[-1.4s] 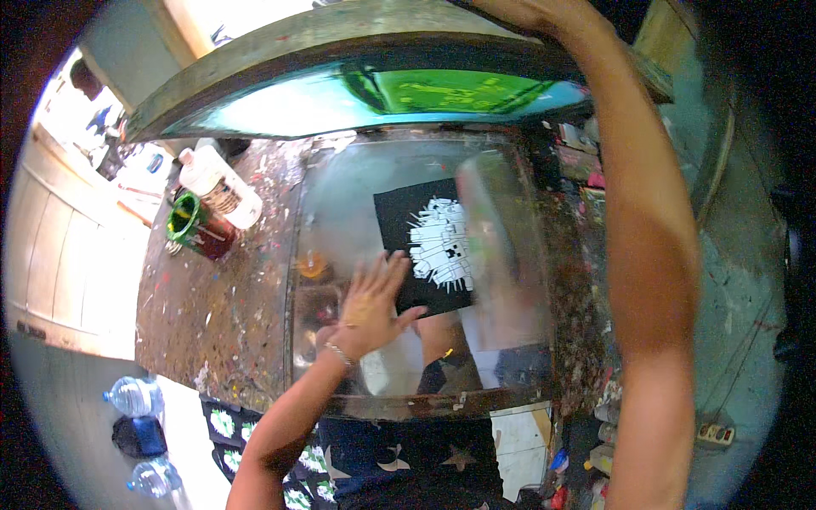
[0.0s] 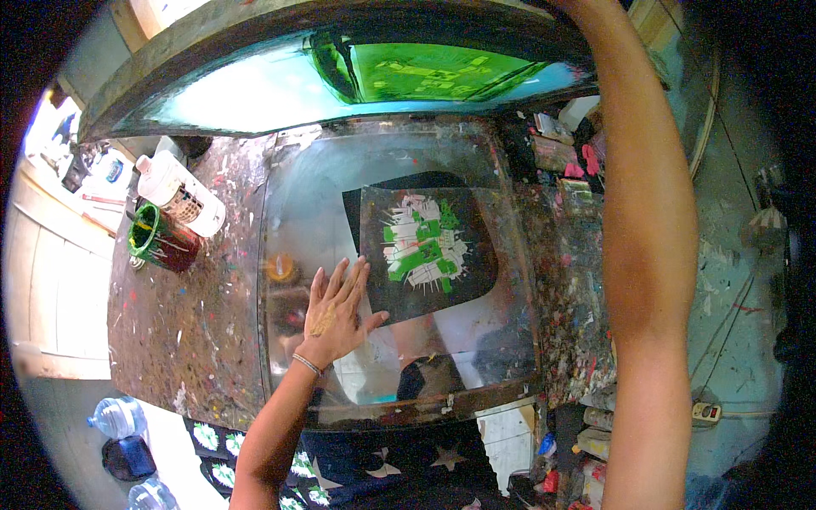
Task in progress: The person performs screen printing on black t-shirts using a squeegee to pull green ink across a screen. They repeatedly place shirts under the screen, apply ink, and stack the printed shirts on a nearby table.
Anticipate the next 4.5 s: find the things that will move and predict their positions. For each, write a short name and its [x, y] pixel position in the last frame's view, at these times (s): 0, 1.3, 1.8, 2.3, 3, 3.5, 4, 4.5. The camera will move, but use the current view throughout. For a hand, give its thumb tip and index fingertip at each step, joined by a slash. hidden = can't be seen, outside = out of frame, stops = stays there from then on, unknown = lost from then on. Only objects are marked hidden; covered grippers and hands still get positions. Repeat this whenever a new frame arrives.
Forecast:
screen printing frame with green ink: [357, 70] [356, 75] [359, 71] [374, 201] [368, 229] [367, 228] [365, 230] [375, 232]
squeegee: hidden hidden hidden [420, 240] [416, 297] [410, 185] [404, 162] [415, 296]
clear plastic alignment film: [465, 252] [465, 252] [475, 250] [521, 246] [567, 243] stops
left hand: [385, 315]/[363, 264] [384, 319]/[360, 264] [417, 299]/[404, 261] [314, 304]/[288, 255] [362, 358]/[343, 334] [364, 364]/[342, 340] [367, 365]/[342, 345] [366, 362]/[342, 338]
right hand: outside outside outside [410, 257]/[454, 200] [445, 293]/[432, 276] [430, 182]/[423, 169] [425, 162]/[417, 150] [444, 289]/[434, 277]

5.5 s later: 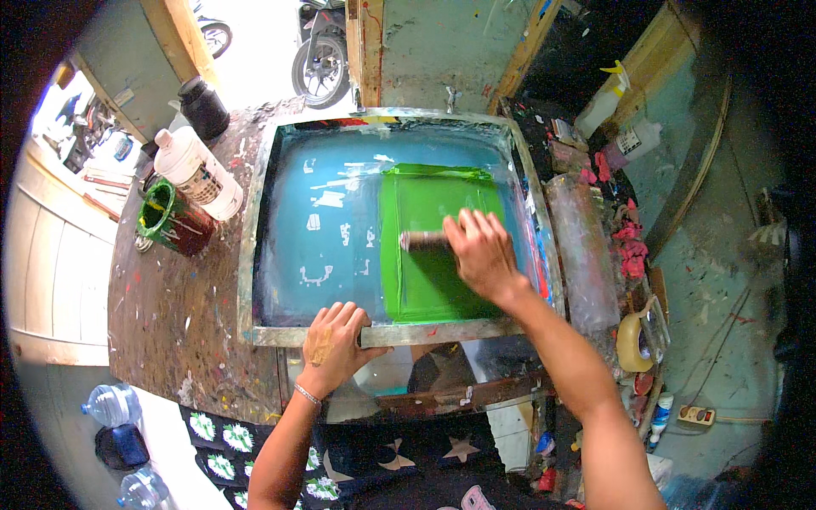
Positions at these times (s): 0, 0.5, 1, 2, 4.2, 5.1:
screen printing frame with green ink: [393, 223] [388, 224] [400, 223] [382, 93] [426, 90] [454, 69]
squeegee: [433, 240] [429, 174] [438, 303] [485, 2] hidden outside
black fabric piece with printed design: hidden hidden hidden hidden [461, 219] [436, 234]
left hand: [386, 350]/[362, 328] [383, 352]/[360, 331] [387, 347]/[360, 324] [416, 329]/[409, 290] [296, 431]/[292, 427] [442, 301]/[429, 270]
right hand: [459, 238]/[451, 224] [452, 177]/[442, 159] [465, 301]/[458, 289] [492, 1]/[538, 14] [582, 28]/[560, 8] outside

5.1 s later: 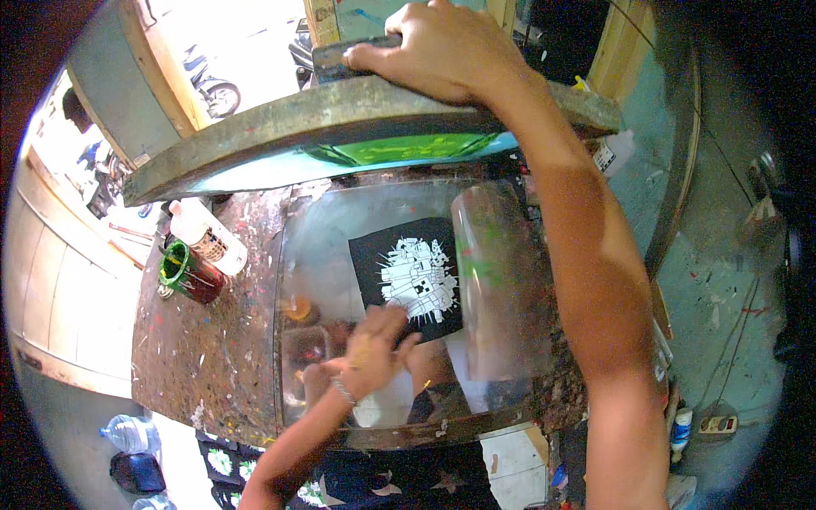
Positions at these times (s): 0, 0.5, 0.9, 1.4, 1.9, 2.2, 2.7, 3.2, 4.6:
screen printing frame with green ink: [370, 140] [349, 137] [351, 138] [353, 140] [346, 142] [344, 143] [342, 143] [345, 141] [369, 271]
squeegee: [363, 57] hidden hidden hidden hidden hidden hidden hidden [413, 316]
left hand: [419, 341]/[408, 314] [385, 350]/[366, 303] stops
right hand: [356, 59]/[414, 46] [355, 37]/[419, 38] [348, 35]/[414, 41] [352, 29]/[411, 34] [349, 29]/[412, 35] [349, 31]/[409, 34] [354, 30]/[414, 34] [353, 27]/[408, 30] [434, 314]/[427, 295]

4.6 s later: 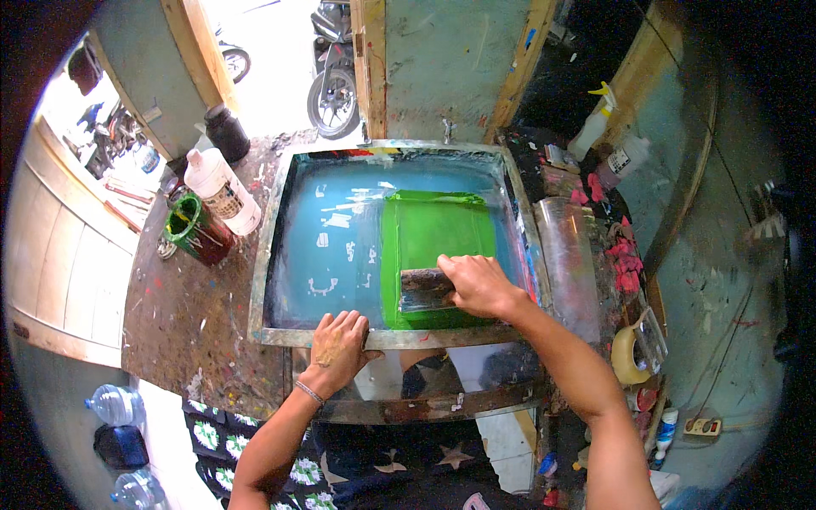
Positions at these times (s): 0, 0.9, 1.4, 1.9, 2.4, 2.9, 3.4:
squeegee: [433, 288] [433, 243] [414, 236] [442, 188] [422, 201] [429, 197] [428, 214]
right hand: [455, 288]/[450, 269] [461, 244]/[451, 228] [436, 238]/[434, 227] [464, 190]/[456, 175] [448, 200]/[429, 190] [450, 196]/[441, 185] [448, 216]/[444, 208]

